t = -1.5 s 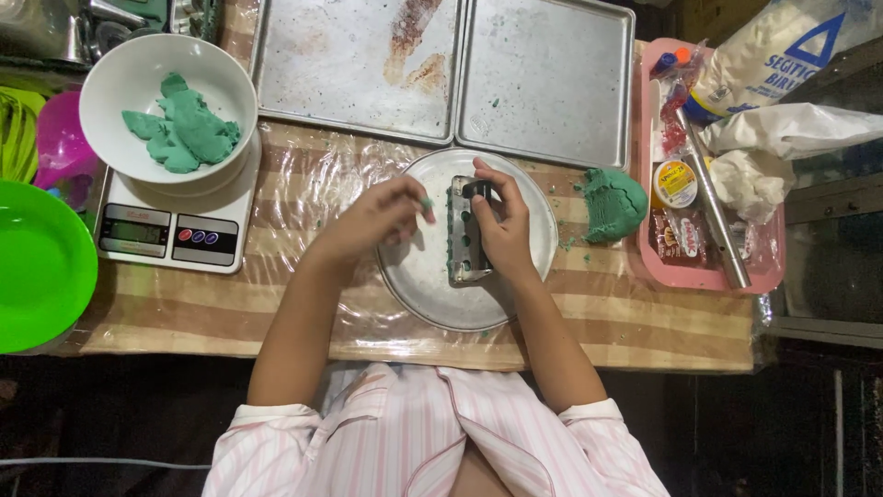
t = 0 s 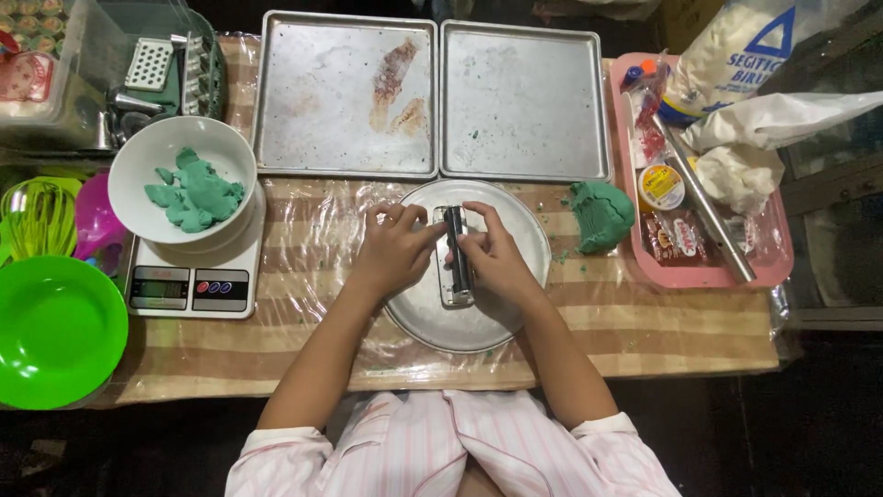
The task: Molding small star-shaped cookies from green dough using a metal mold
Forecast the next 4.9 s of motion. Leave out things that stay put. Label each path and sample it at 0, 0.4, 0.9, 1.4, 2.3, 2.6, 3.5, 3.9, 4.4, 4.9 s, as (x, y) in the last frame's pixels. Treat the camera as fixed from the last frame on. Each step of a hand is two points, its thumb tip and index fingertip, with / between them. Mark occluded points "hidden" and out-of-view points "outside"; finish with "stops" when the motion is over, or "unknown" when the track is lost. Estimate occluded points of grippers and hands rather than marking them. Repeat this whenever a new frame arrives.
metal cookie mold with black handle: (454, 257) (450, 257) (449, 252) (452, 246) (538, 222) (557, 218) stops
left hand: (430, 244)/(442, 229) (430, 238)/(438, 228) (422, 238)/(431, 222) (415, 229)/(428, 213) (422, 231)/(432, 217) (416, 228)/(424, 212) (422, 224)/(426, 214) (420, 225)/(425, 212) (420, 224)/(430, 197) (438, 233)/(438, 225)
right hand: (455, 238)/(455, 202) (448, 255)/(447, 256) (457, 259)/(453, 249) (463, 247)/(458, 226) (545, 223)/(551, 218) (564, 225)/(580, 218) (456, 229)/(452, 216) (444, 242)/(451, 216) (448, 241)/(445, 229) (449, 242)/(457, 216)

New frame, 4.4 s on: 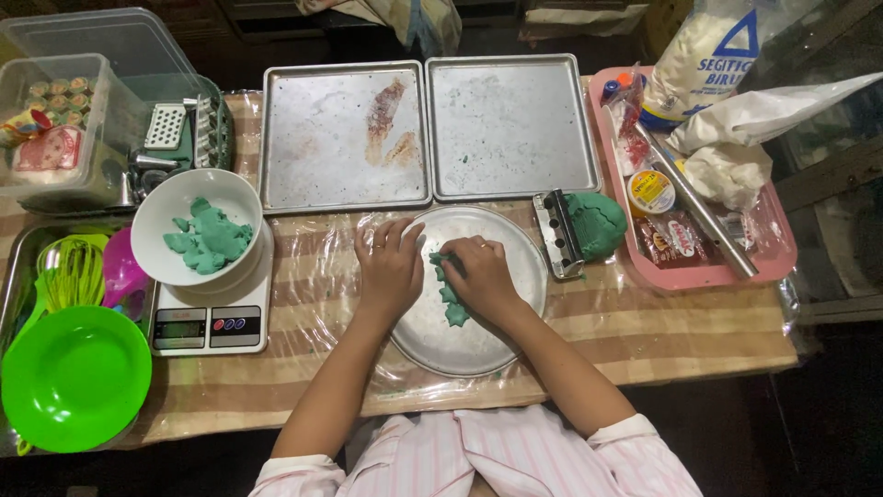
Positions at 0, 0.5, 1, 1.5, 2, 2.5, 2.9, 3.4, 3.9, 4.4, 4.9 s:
green star-shaped dough cookie: (437, 258) (440, 252) (437, 253) (435, 253) (425, 253) (398, 268) (375, 280) (411, 251) (415, 249) (434, 244) (434, 246)
left hand: (416, 249)/(423, 224) (434, 256)/(433, 249) (439, 261)/(438, 249) (436, 262)/(437, 254) (429, 259)/(423, 249) (404, 277)/(395, 269) (377, 284)/(367, 280) (415, 260)/(412, 250) (421, 258)/(420, 248) (435, 252)/(432, 241) (438, 263)/(434, 251)
right hand: (445, 264)/(442, 252) (444, 264)/(449, 239) (442, 263)/(445, 249) (453, 254)/(448, 251) (461, 251)/(464, 251) (478, 261)/(479, 260) (444, 284)/(444, 286) (488, 250)/(490, 249) (491, 234)/(490, 231) (457, 254)/(460, 244) (443, 260)/(441, 249)

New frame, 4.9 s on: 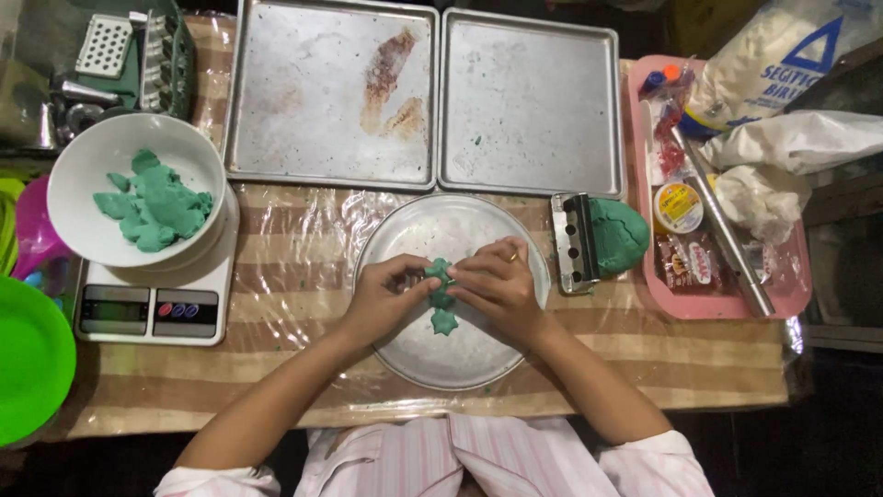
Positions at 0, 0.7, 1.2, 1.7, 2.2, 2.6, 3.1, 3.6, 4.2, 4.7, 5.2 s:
green star-shaped dough cookie: (439, 271) (442, 291) (443, 288) (442, 288) (439, 285) (439, 283) (438, 275) (441, 288) stops
left hand: (438, 284)/(435, 269) (443, 301)/(443, 287) (440, 300)/(440, 284) (442, 298)/(442, 282) (438, 293)/(436, 280) (439, 295)/(436, 277) (438, 289)/(433, 269) (443, 300)/(439, 281) stops
right hand: (449, 289)/(448, 276) (454, 302)/(459, 297) (456, 300)/(459, 296) (455, 298)/(457, 291) (458, 295)/(455, 292) (457, 292)/(458, 285) (466, 281)/(462, 275) (456, 295)/(455, 290) (451, 301)/(453, 290) (454, 296)/(452, 291) (459, 289)/(453, 296)

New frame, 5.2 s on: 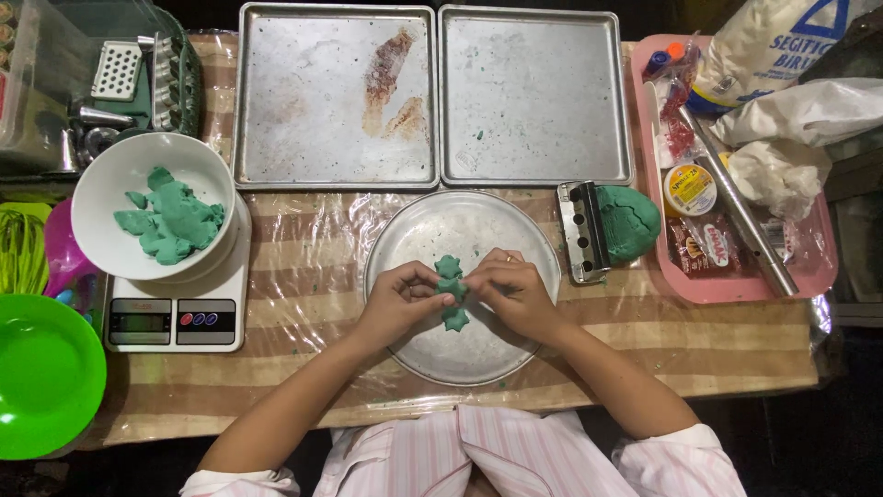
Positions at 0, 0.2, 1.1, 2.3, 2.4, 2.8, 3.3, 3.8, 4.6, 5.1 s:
left hand: (453, 300)/(445, 282) (451, 301)/(444, 282) (448, 295)/(441, 275) (446, 285)/(445, 262) (445, 291)/(443, 265) (450, 299)/(447, 272) (446, 287)/(445, 263) (449, 293)/(448, 273) (449, 295)/(442, 275) (450, 300)/(442, 282)

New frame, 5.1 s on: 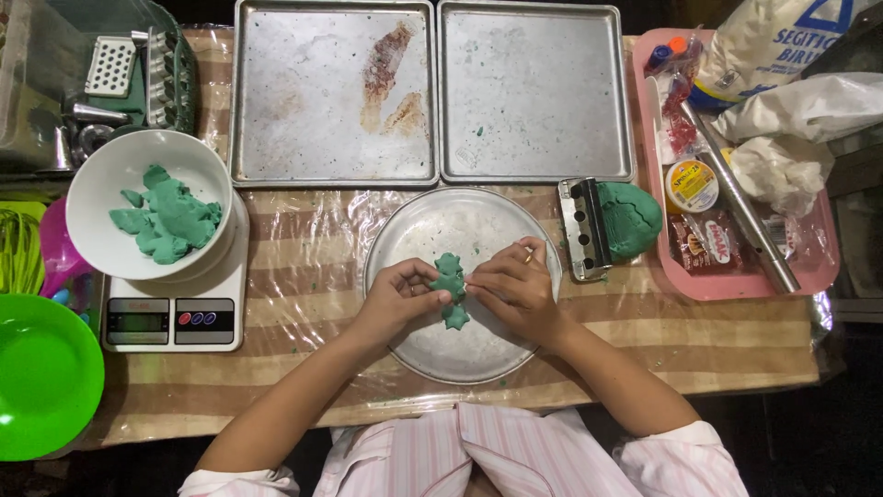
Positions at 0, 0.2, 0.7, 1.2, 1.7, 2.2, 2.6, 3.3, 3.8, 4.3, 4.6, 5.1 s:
left hand: (451, 298)/(442, 280) (454, 305)/(445, 284) (453, 305)/(446, 284) (446, 289)/(445, 261) (450, 289)/(445, 266) (453, 297)/(450, 268) (452, 299)/(452, 271) (443, 285)/(454, 282) (449, 295)/(454, 286) (446, 286)/(454, 277) (448, 292)/(449, 278) (437, 274)/(438, 270)

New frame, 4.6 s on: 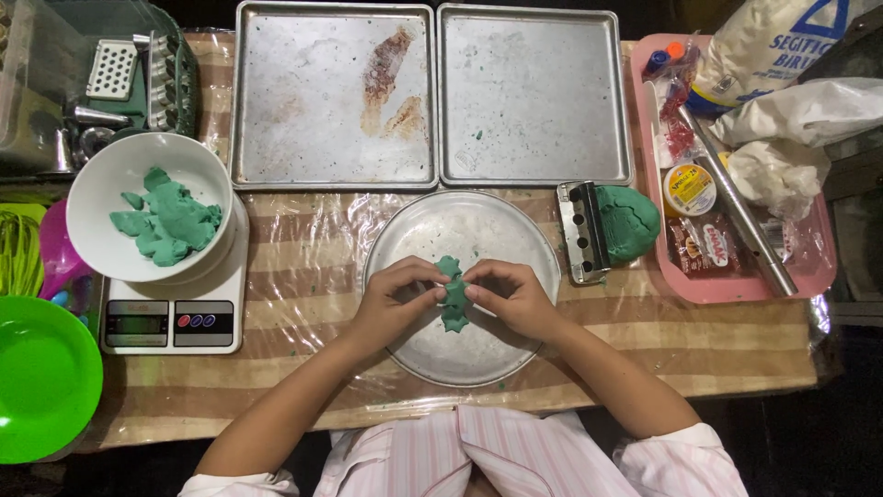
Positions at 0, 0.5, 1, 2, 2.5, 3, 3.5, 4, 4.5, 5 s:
left hand: (447, 293)/(448, 279) (436, 275)/(438, 272) (447, 297)/(444, 292) (444, 288)/(444, 284) (437, 282)/(439, 276) (443, 292)/(443, 285) (441, 290)/(441, 286) (437, 284)/(447, 270) (438, 284)/(439, 281) (446, 290)/(449, 282)
right hand: (462, 292)/(457, 285) (467, 289)/(459, 283) (464, 292)/(457, 286) (465, 290)/(461, 279) (467, 285)/(460, 268) (466, 290)/(465, 284) (475, 280)/(467, 268) (465, 291)/(463, 254) (466, 286)/(459, 257) (457, 294)/(451, 277)

